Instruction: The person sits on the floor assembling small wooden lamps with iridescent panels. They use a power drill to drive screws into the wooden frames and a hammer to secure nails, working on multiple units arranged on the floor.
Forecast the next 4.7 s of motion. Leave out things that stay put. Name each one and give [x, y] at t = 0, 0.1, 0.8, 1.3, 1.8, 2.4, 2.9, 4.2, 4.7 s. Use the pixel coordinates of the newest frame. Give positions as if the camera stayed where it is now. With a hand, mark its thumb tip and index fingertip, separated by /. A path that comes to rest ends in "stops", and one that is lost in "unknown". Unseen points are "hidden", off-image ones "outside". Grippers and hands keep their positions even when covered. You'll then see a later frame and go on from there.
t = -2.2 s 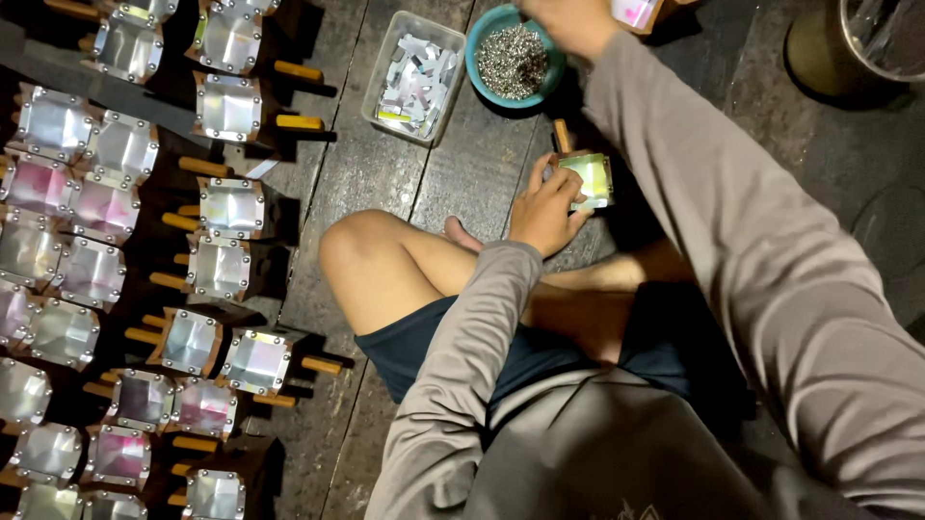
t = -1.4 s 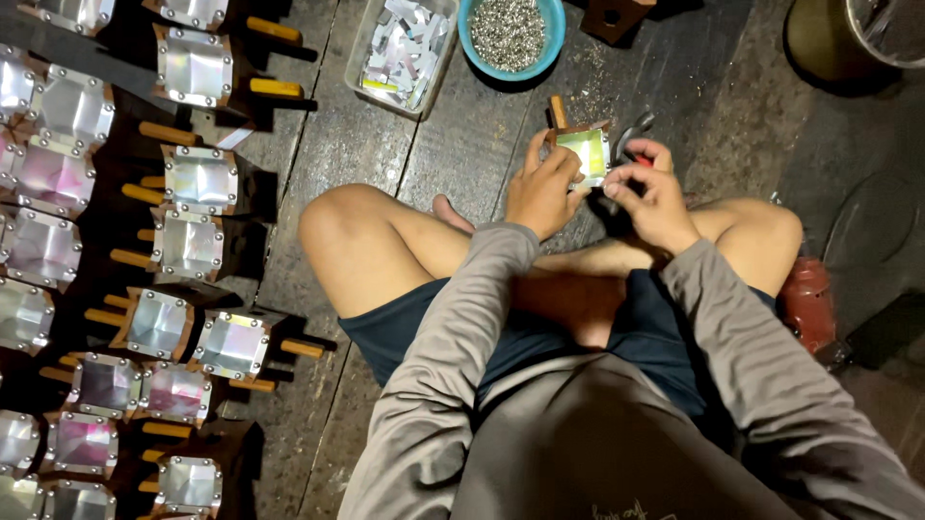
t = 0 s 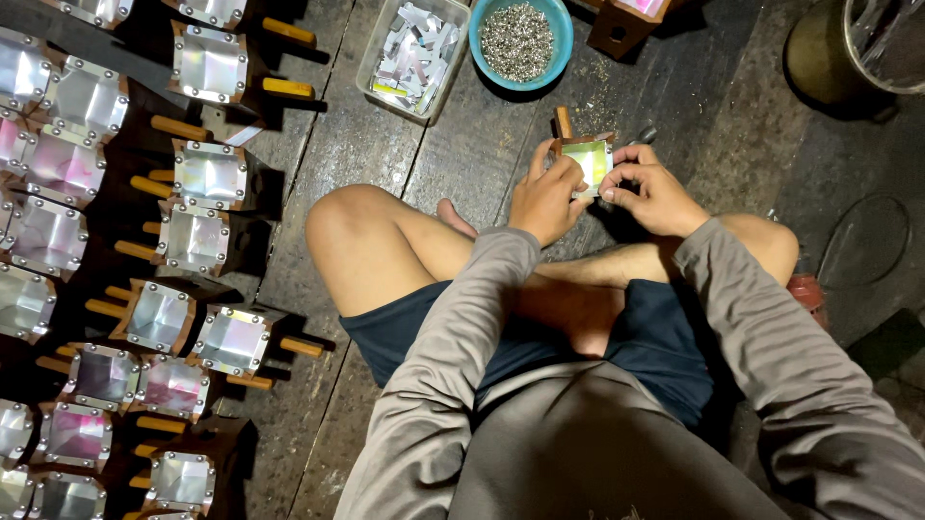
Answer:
claw hammer with red and black handle: [645, 170] [645, 170] [645, 170] [669, 147] [691, 236] [657, 225] [648, 224] hidden hidden
right hand: [605, 195]/[602, 187] [605, 195]/[603, 187] [626, 170]/[646, 160] [680, 168]/[687, 154] [672, 245]/[678, 231] [642, 236]/[649, 220] [636, 240]/[640, 230] [521, 66]/[532, 56] [524, 48]/[521, 45]

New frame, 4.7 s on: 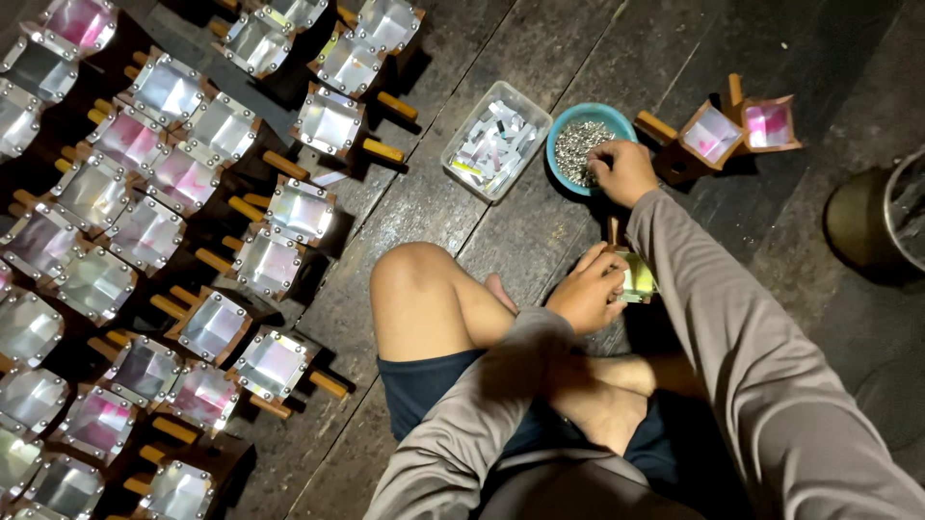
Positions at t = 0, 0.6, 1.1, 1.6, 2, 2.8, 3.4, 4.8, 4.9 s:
claw hammer with red and black handle: hidden [695, 299] [695, 299] [695, 299] [695, 299] [695, 299] [695, 299] [722, 346] [707, 351]
right hand: [590, 161]/[587, 158] [679, 288]/[686, 283] [628, 313]/[629, 301] [625, 304]/[627, 294] [622, 304]/[623, 295] [618, 302]/[627, 304] [648, 307]/[663, 300] [704, 349]/[723, 326] [689, 356]/[704, 339]

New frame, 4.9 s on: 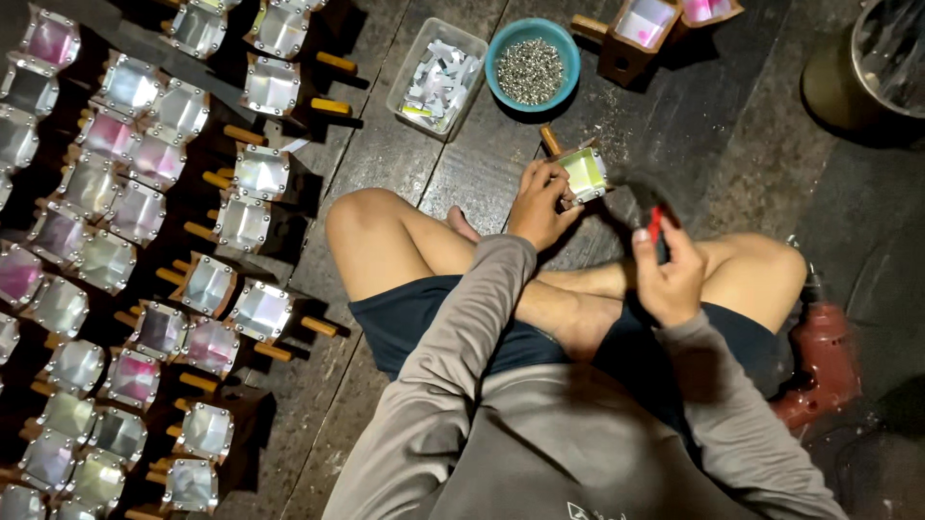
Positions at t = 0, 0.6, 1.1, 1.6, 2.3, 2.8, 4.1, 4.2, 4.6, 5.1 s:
wooden lamp frame with green iridescent panel: [581, 173] [581, 171] [581, 166] [582, 177] [577, 169] [570, 183] [572, 190] [572, 191] [573, 192] [579, 194]
claw hammer with red and black handle: [655, 224] [618, 231] [629, 228] [623, 233] [663, 217] [665, 191] hidden hidden hidden [674, 193]
small thin metal strip: hidden hidden hidden hidden hidden hidden hidden hidden [552, 78] [583, 215]
left hand: [580, 211]/[566, 198] [581, 207]/[564, 198] [581, 208]/[564, 198] [578, 207]/[563, 197] [579, 209]/[567, 188] [591, 223]/[561, 158] [551, 192]/[549, 168] [550, 191]/[545, 172] [561, 224]/[565, 175] [571, 233]/[563, 199]
right hand: [640, 234]/[654, 215] [612, 238]/[615, 230] [617, 240]/[620, 231] [609, 237]/[610, 229] [651, 232]/[657, 223] [663, 204]/[676, 180] [462, 44]/[454, 43] [476, 32]/[466, 22] [562, 74]/[567, 68] [601, 215]/[608, 206]

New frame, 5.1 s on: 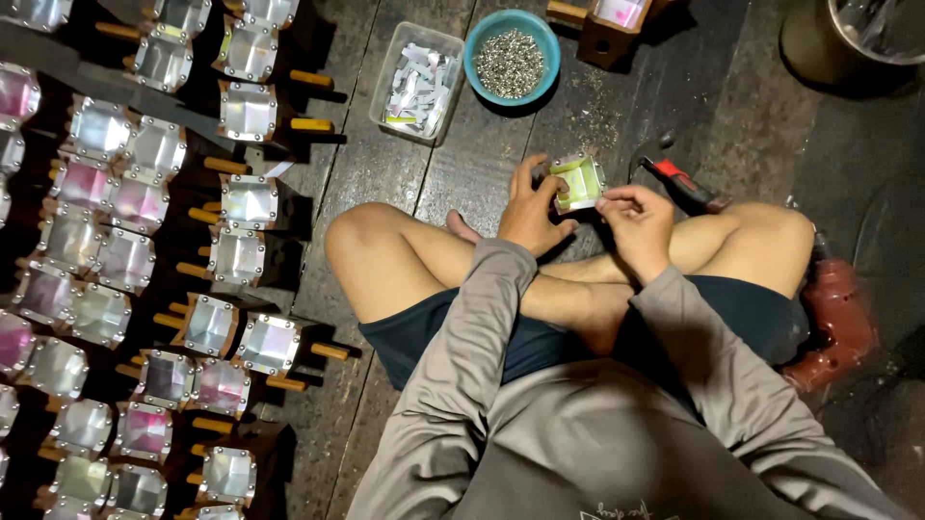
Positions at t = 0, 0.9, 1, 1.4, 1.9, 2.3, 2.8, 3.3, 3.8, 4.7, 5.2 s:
red power drill: [840, 315] [840, 315] [840, 315] [840, 315] [840, 315] [842, 306] [888, 300] [863, 232] [715, 218] [701, 210] [697, 211]
left hand: [574, 224]/[561, 191] [576, 214]/[566, 203] [576, 214]/[566, 202] [591, 209]/[584, 198] [590, 205]/[580, 204] [591, 206]/[582, 204] [590, 205]/[580, 204] [593, 204]/[586, 200] stops
right hand: [601, 201]/[607, 191] [599, 205]/[592, 196] [600, 203]/[592, 194] [599, 202]/[592, 194] [777, 243]/[779, 235] [851, 346]/[813, 345] [882, 333]/[912, 325] [898, 319]/[874, 290] [755, 281]/[792, 222] [744, 273]/[779, 218] [740, 274]/[773, 219]

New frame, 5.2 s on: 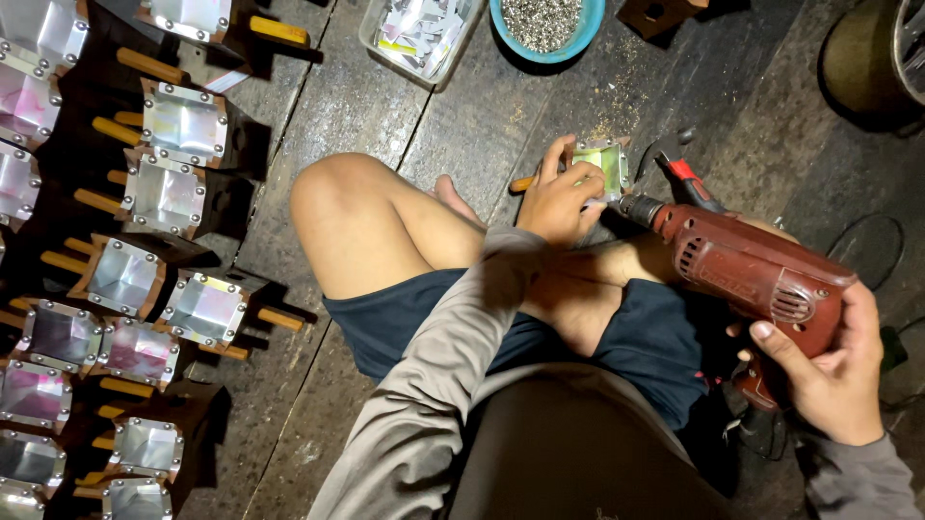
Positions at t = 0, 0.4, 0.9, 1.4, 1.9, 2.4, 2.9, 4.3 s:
red power drill: [753, 269] [754, 267] [735, 255] [725, 247] [719, 240] [797, 258] [759, 270] [706, 269]
right hand: [758, 327]/[807, 277] [762, 322]/[819, 262] [757, 311]/[816, 231] [753, 305]/[803, 220] [748, 301]/[789, 208] [820, 312]/[910, 243] [781, 319]/[845, 245] [741, 311]/[781, 239]

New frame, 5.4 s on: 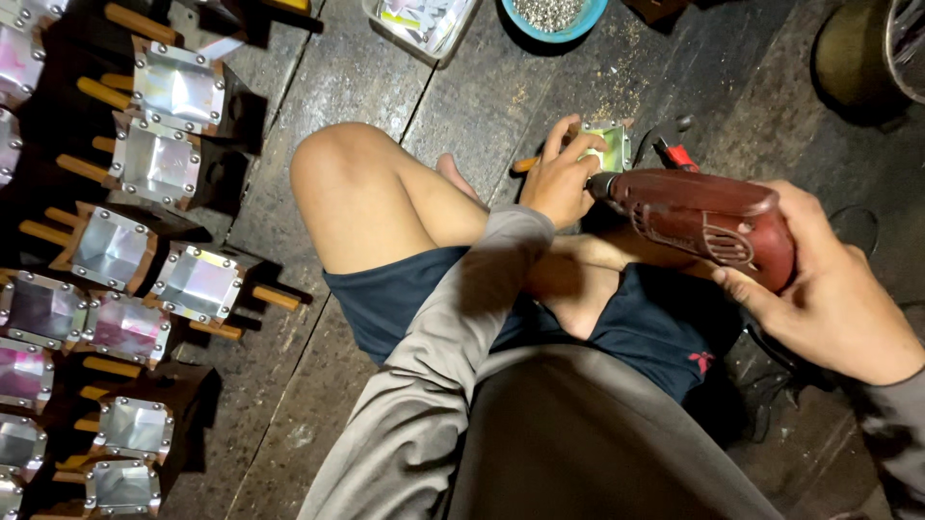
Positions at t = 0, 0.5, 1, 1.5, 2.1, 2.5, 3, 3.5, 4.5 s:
red power drill: [704, 221] [802, 299] outside [833, 397] [821, 385] [821, 385] [821, 385] [821, 385] hidden
left hand: [585, 183]/[586, 186] [587, 186]/[588, 185] [603, 188]/[595, 182] [605, 189]/[592, 185] [606, 189]/[598, 182] [607, 186]/[599, 178] [610, 185]/[599, 178] [605, 188]/[598, 176] [601, 174]/[598, 172]
right hand: [724, 285]/[753, 185] [741, 288]/[782, 200] [903, 403]/[894, 373] [762, 402]/[737, 377] [782, 383]/[804, 390] outside/[645, 476] [715, 420]/[665, 416] [650, 155]/[654, 143] [542, 17]/[539, 12]

